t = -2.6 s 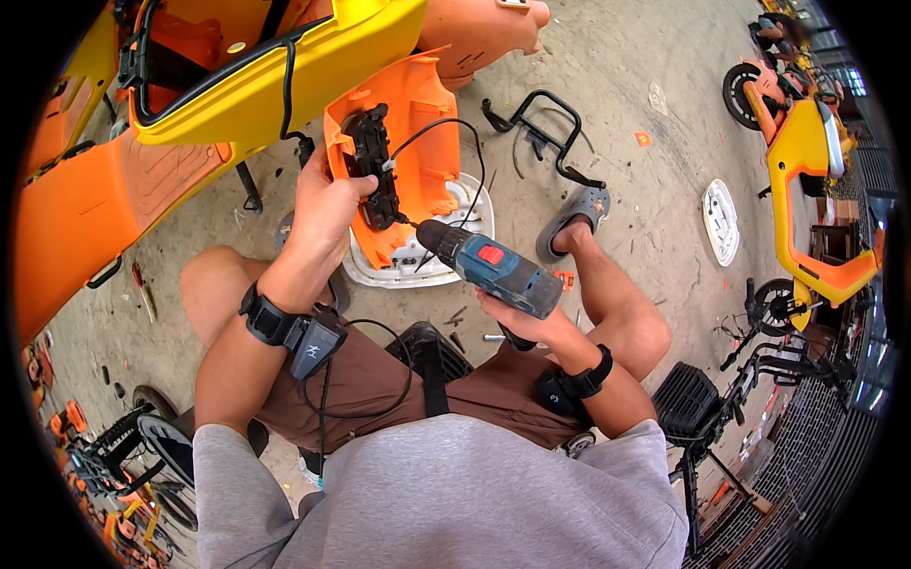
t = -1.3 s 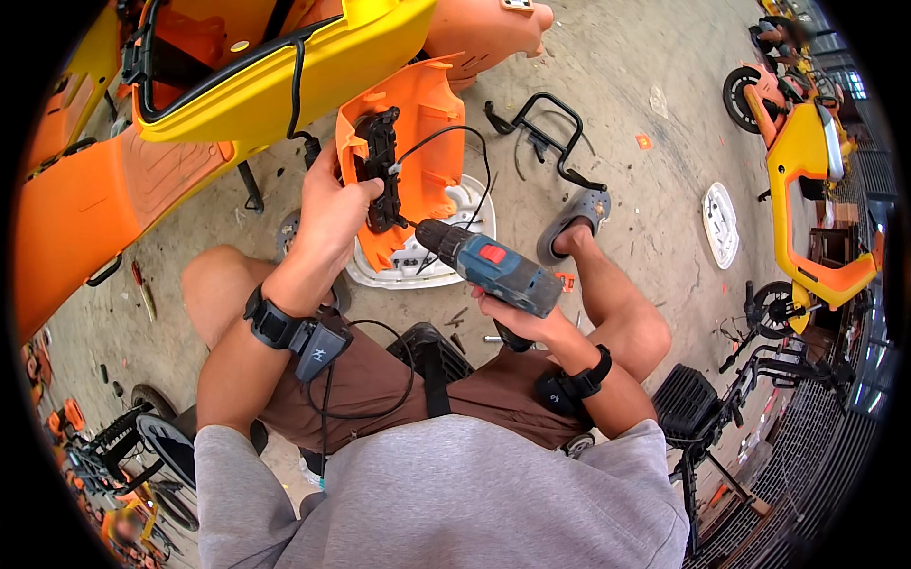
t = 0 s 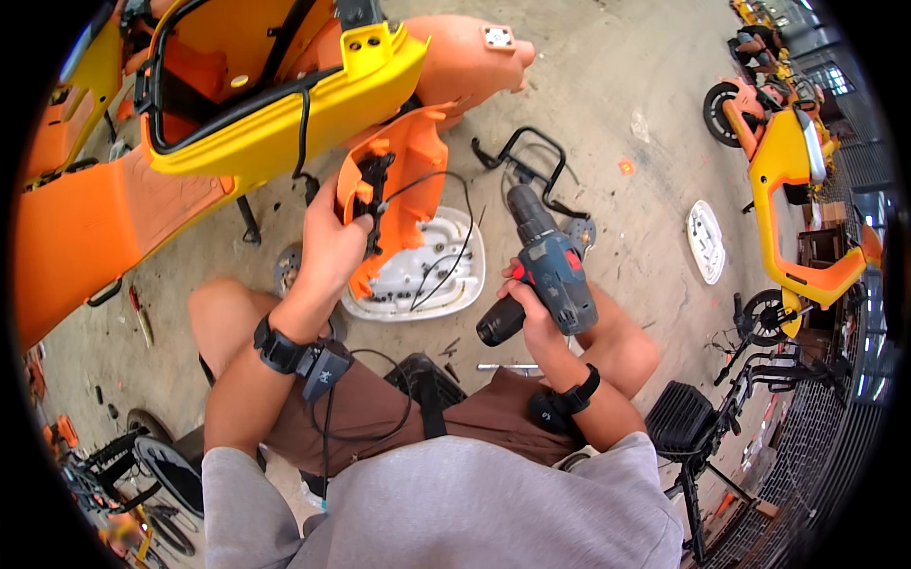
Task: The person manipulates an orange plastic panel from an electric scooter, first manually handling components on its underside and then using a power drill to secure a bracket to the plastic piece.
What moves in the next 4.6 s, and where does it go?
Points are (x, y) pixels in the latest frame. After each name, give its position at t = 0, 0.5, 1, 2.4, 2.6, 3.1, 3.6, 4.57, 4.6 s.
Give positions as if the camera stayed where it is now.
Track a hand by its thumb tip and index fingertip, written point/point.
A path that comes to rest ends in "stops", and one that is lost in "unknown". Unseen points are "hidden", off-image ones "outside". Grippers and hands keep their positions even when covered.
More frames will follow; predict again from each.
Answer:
orange plastic scooter panel: (397, 192) (415, 196) (384, 212) (408, 213) (406, 210) (419, 214) (427, 210) (80, 333) (95, 303)
blue cordless power drill: (547, 273) (517, 292) (496, 304) (482, 324) stops
black tail light with cable: (370, 199) (384, 209) (356, 222) (393, 236) (396, 233) (427, 233) (507, 198) (497, 200) (499, 201)
left hand: (366, 219)/(362, 178) (381, 224)/(380, 175) (350, 238)/(346, 186) (388, 241)/(382, 205) (390, 237)/(384, 206) (405, 230)/(397, 211) (404, 246)/(395, 216) (126, 376)/(89, 378) (133, 365)/(94, 367)
right hand: (510, 285)/(511, 262) (501, 289)/(506, 292) (489, 318)/(507, 312) (421, 248)/(437, 206) (400, 258)/(422, 202) (405, 263)/(434, 202) (501, 190)/(514, 175) (502, 192)/(504, 183) (506, 193)/(508, 184)

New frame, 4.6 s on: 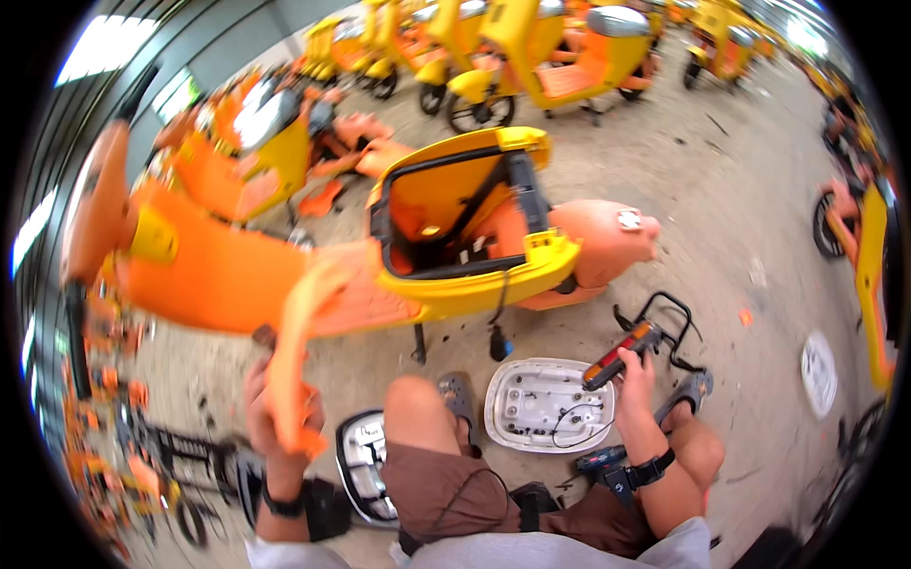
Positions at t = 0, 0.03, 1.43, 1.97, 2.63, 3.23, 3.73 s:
orange plastic scooter panel: (296, 353) (318, 343) (462, 345) (514, 373) (520, 378) (569, 435) (600, 392)
black tail light with cable: (622, 356) (623, 357) (587, 373) hidden hidden hidden (581, 395)
left hand: (320, 397)/(291, 380) (327, 393)/(299, 378) (428, 412)/(410, 373) (473, 367)/(478, 349) (477, 389)/(486, 363) (512, 465)/(534, 449) (518, 393)/(515, 345)
right hand: (626, 349)/(629, 343) (629, 350)/(633, 343) (578, 371)/(591, 355) (567, 417)/(584, 406) (588, 359)/(581, 358) (595, 382)/(571, 374) (645, 377)/(647, 336)

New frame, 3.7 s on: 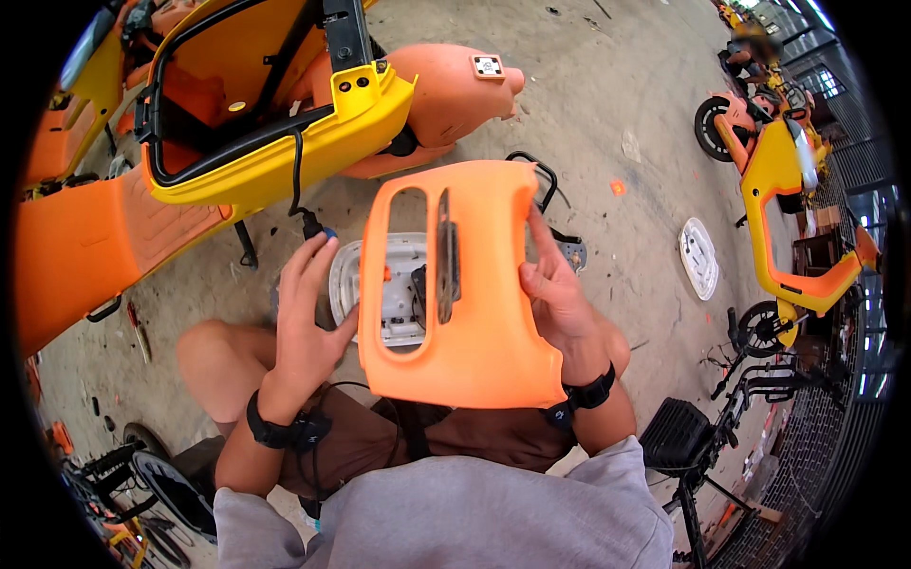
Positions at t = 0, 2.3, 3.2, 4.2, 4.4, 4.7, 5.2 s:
orange plastic scooter panel: (464, 287) (481, 259) (479, 302) (425, 335) (444, 327) (470, 329) (459, 325)
left hand: (356, 302)/(335, 241) (362, 297)/(378, 299) (357, 284)/(366, 265) (428, 391)/(432, 348) (437, 399)/(442, 339) (433, 398)/(430, 333) (491, 535)/(468, 515)
right hand: (526, 268)/(519, 209) (540, 245)/(526, 229) (490, 265)/(502, 238) (452, 322)/(454, 302) (450, 312)/(453, 282) (452, 282)/(464, 267) (468, 266)/(480, 236)

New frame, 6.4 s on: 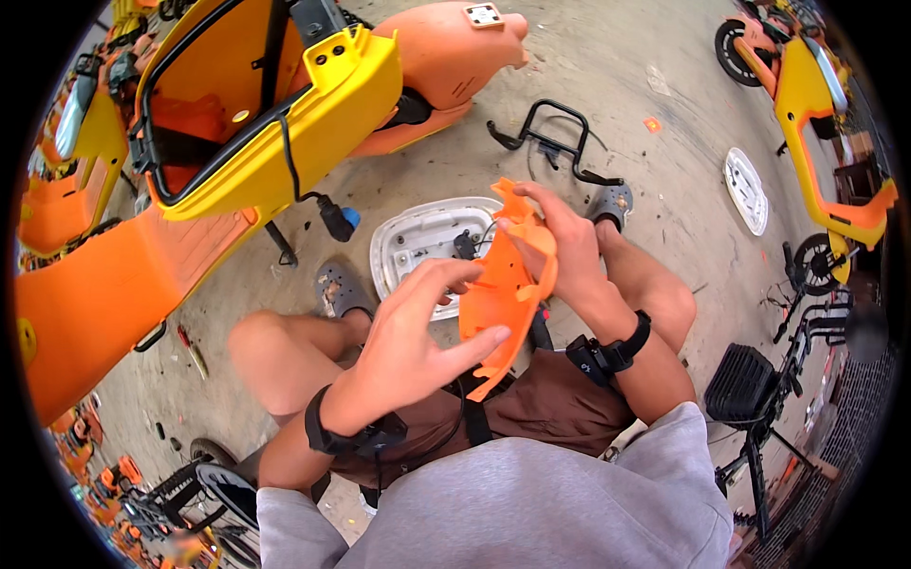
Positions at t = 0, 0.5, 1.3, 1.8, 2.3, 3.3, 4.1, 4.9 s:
orange plastic scooter panel: (508, 289) (504, 267) (475, 288) (447, 287) (434, 256) (423, 258) (417, 236) (402, 275)
blue cordless power drill: (539, 324) (539, 324) (539, 324) (539, 324) (533, 300) (528, 294) (611, 181) (555, 276)
left hand: (503, 341)/(487, 292) (511, 329)/(500, 301) (477, 329)/(503, 288) (461, 308)/(476, 276) (453, 286)/(461, 264) (427, 264)/(433, 255) (384, 221)/(403, 232) (349, 230)/(374, 236)
right hand: (505, 227)/(520, 190) (494, 237)/(511, 202) (503, 238)/(499, 207) (507, 242)/(508, 194) (534, 317)/(545, 309) (514, 311)/(542, 303) (591, 218)/(576, 183) (540, 320)/(522, 312)

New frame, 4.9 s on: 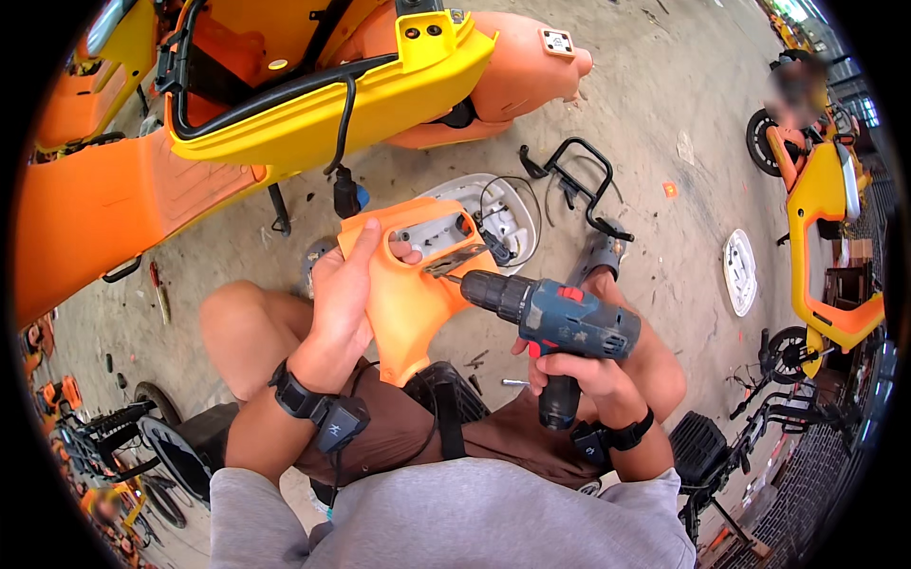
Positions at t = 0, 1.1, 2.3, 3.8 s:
orange plastic scooter panel: (413, 282) (410, 267) (432, 182) (449, 188)
blue cordless power drill: (567, 321) (565, 315) (562, 313) (524, 317)
left hand: (370, 220)/(393, 234) (374, 223)/(389, 236) (397, 268)/(404, 250) (457, 264)/(445, 234)
right hand: (541, 360)/(524, 348) (544, 361)/(524, 350) (562, 333)/(527, 340) (574, 311)/(551, 323)

